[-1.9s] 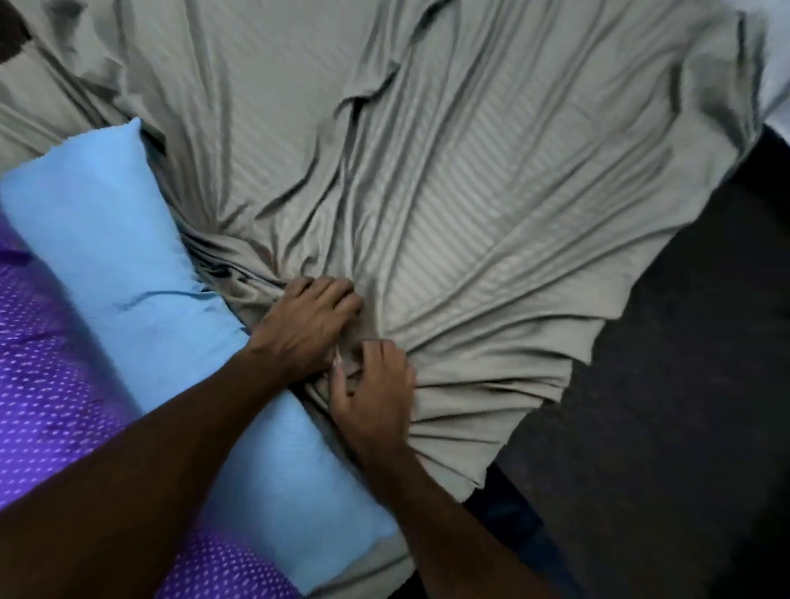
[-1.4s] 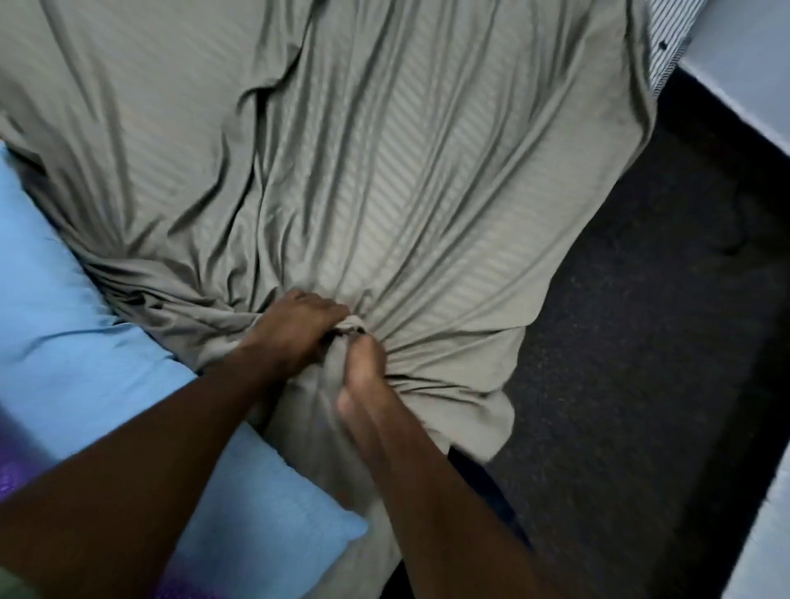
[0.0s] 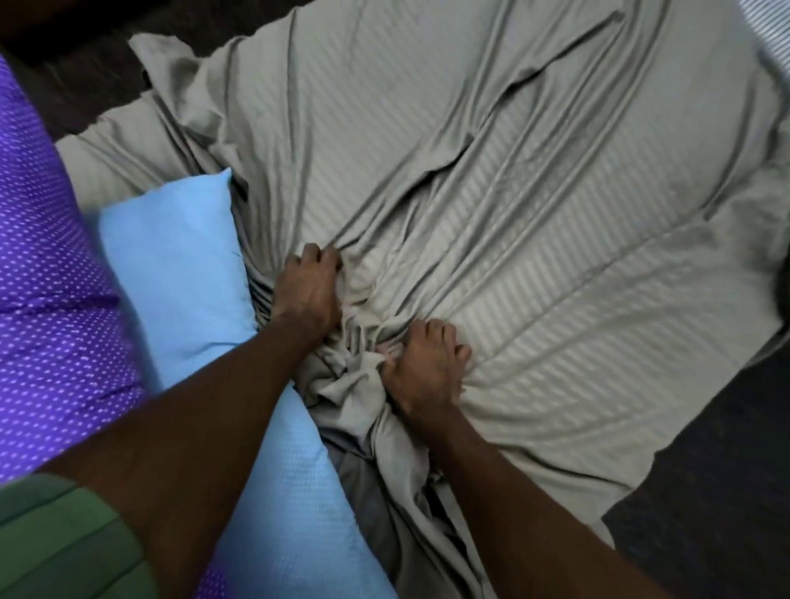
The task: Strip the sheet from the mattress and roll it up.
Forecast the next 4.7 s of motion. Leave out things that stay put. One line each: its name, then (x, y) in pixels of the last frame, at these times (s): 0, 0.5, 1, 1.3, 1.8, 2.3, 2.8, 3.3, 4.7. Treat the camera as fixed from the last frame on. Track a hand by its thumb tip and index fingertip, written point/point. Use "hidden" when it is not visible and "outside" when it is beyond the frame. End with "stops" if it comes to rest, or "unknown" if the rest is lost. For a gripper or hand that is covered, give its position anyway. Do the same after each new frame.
grey-beige bed sheet: (451, 235) (453, 251) (446, 251) (444, 257) (454, 253) (429, 271) (415, 286) (399, 303) (377, 305)
left hand: (331, 302)/(333, 260) (304, 310)/(297, 286) (321, 290)/(347, 259) (322, 308)/(326, 286) (321, 302)/(335, 280) (331, 309)/(319, 294) (335, 311)/(339, 292) (344, 311)/(341, 300) (324, 292)/(331, 264)
right hand: (382, 352)/(414, 339) (369, 382)/(383, 369) (356, 412)/(360, 402) (365, 392)/(385, 379) (377, 385)/(392, 377) (359, 407)/(365, 400) (383, 410)/(380, 405) (376, 390)/(378, 384) (373, 386)/(389, 358)

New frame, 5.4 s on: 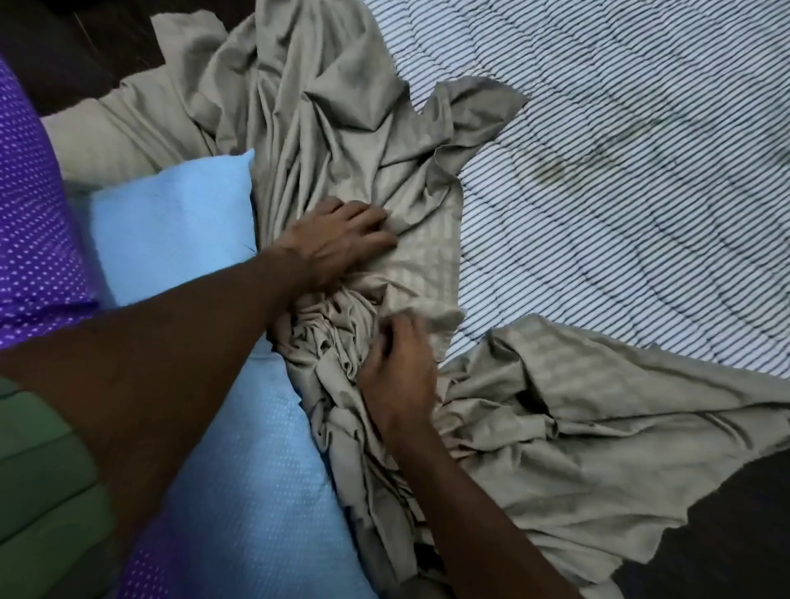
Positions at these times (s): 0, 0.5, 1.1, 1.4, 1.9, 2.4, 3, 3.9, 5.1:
grey-beige bed sheet: (377, 296) (312, 281) (355, 337) (351, 344) (340, 355) (351, 353) (325, 365) (193, 371) (193, 371)
light blue pillow: (253, 395) (253, 395) (253, 395) (253, 395) (253, 395) (253, 395) (253, 395) (253, 395) (206, 181)
purple dotted pillow: (37, 266) (37, 266) (37, 266) (37, 266) (37, 266) (37, 266) (37, 266) outside outside
left hand: (339, 276)/(389, 231) (308, 220)/(280, 199) (355, 274)/(360, 230) (461, 458)/(473, 424) (412, 484)/(405, 471) (354, 342)/(341, 310) (299, 349)/(295, 335) outside outside
right hand: (382, 343)/(385, 323) (325, 271)/(337, 231) (417, 341)/(419, 325) (461, 478)/(475, 450) (431, 513)/(461, 476) (352, 436)/(365, 395) (311, 443)/(324, 423) outside (5, 560)/(233, 458)

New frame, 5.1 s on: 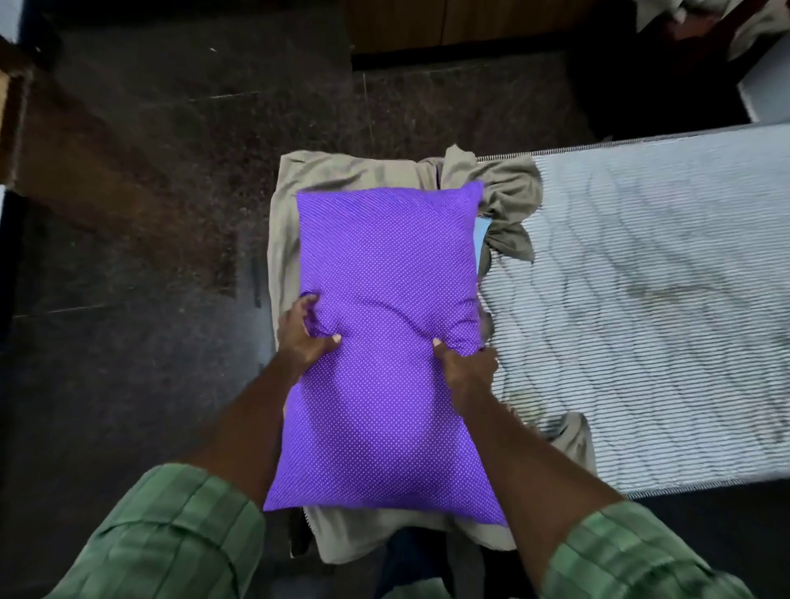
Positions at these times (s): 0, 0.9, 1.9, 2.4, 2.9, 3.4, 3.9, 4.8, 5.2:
grey-beige bed sheet: (438, 179) (438, 179) (438, 179) (438, 179) (438, 179) (438, 179) (438, 179) (396, 336) (416, 324)
light blue pillow: (481, 235) hidden (565, 371) (544, 299) stops
purple dotted pillow: (386, 346) (411, 354) (661, 294) (693, 294) (583, 302) stops
left hand: (349, 336)/(318, 299) (392, 344)/(377, 334) (668, 324)/(594, 293) (621, 332)/(626, 327) (510, 416)/(516, 413) (370, 483)/(382, 482) (410, 445)/(414, 436) (451, 383)/(442, 376) (460, 378)/(451, 372)
right hand: (431, 337)/(471, 348) (463, 348)/(472, 340) (684, 296)/(708, 278) (660, 315)/(671, 286) (528, 409)/(534, 390) (390, 470)/(397, 455) (410, 419)/(405, 399) (445, 334)/(435, 331) (462, 332)/(444, 322)

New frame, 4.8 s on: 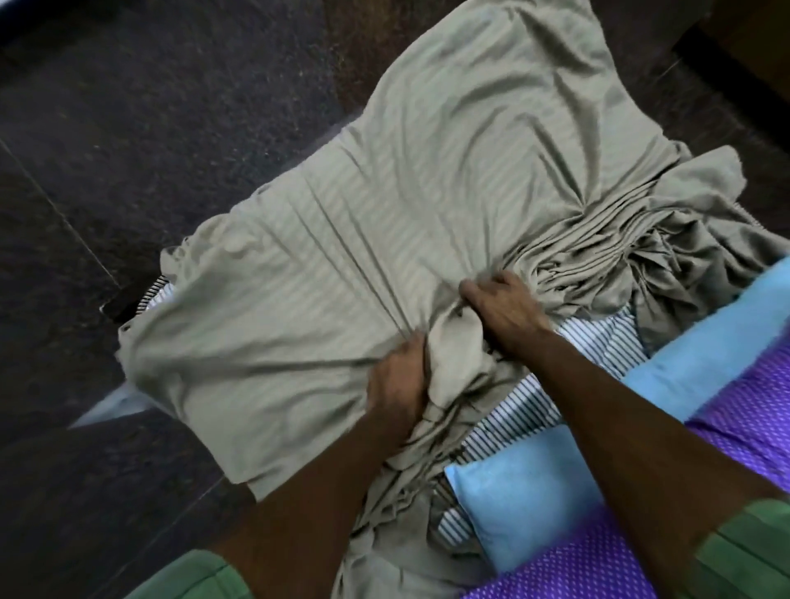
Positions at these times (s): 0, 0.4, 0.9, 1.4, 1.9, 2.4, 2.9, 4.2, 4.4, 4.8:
grey-beige bed sheet: (426, 272) (455, 285) (460, 292) (481, 310) (502, 328) (498, 370) (486, 346) (498, 307) (490, 315) (489, 315)
left hand: (420, 360)/(421, 343) (435, 367)/(433, 351) (438, 353)/(441, 351) (430, 364)/(422, 331) (464, 370)/(465, 354) (480, 379)/(472, 381) (380, 365)/(379, 365) (301, 368)/(300, 344) (288, 392)/(289, 381) (280, 401)/(280, 352)
right hand: (476, 310)/(470, 296) (494, 332)/(489, 301) (485, 320)/(489, 293) (510, 357)/(518, 344) (532, 317)/(526, 313) (474, 341)/(458, 297) (532, 287)/(550, 270) (326, 426)/(388, 414) (288, 462)/(360, 431) (315, 421)/(327, 409)

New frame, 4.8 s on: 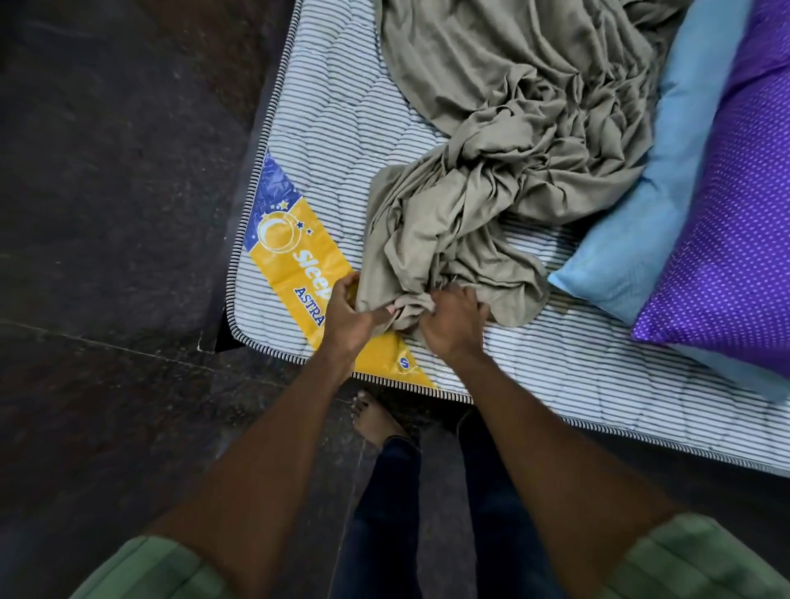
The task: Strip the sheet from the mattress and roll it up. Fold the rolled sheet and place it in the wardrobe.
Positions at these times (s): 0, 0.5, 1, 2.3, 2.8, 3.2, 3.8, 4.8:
grey-beige bed sheet: (506, 142) (503, 152) (498, 159) (503, 168) (562, 63) outside outside outside
left hand: (396, 307)/(366, 279) (361, 320)/(355, 292) (357, 349)/(343, 325) (395, 291)/(391, 261) (424, 286)/(407, 295) unknown
right hand: (429, 311)/(429, 300) (473, 344)/(508, 309) (419, 346)/(404, 330) (390, 274)/(393, 277) (468, 272)/(461, 291) (733, 151)/(713, 162) outside outside

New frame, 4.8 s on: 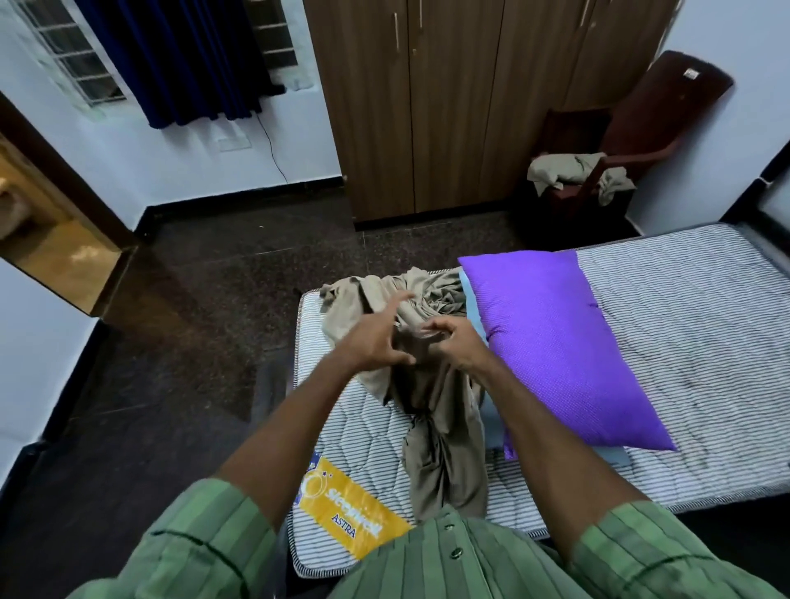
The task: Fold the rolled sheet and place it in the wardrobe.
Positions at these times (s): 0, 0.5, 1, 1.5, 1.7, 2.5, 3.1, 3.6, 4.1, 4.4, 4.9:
grey-beige bed sheet: (420, 377) (412, 350) (427, 374) (422, 369) (418, 366) (422, 355) (423, 352) (428, 370) (416, 359) (423, 367) (420, 353)
left hand: (411, 364)/(409, 302) (330, 275)/(336, 275) (430, 348)/(430, 329) (421, 316)/(405, 324) (420, 311)/(407, 319) (413, 297)/(393, 309) (346, 260)/(348, 277) (431, 332)/(435, 326) (393, 268)/(384, 289) (426, 286)/(406, 298) (351, 246)/(351, 281)
right hand: (431, 357)/(422, 339) (432, 363)/(438, 343) (423, 330)/(417, 328) (422, 328)/(429, 328) (444, 334)/(439, 327) (473, 321)/(466, 309) (505, 342)/(504, 343) (442, 319)/(446, 326) (480, 333)/(481, 327) (437, 303)/(434, 308) (482, 347)/(484, 345)

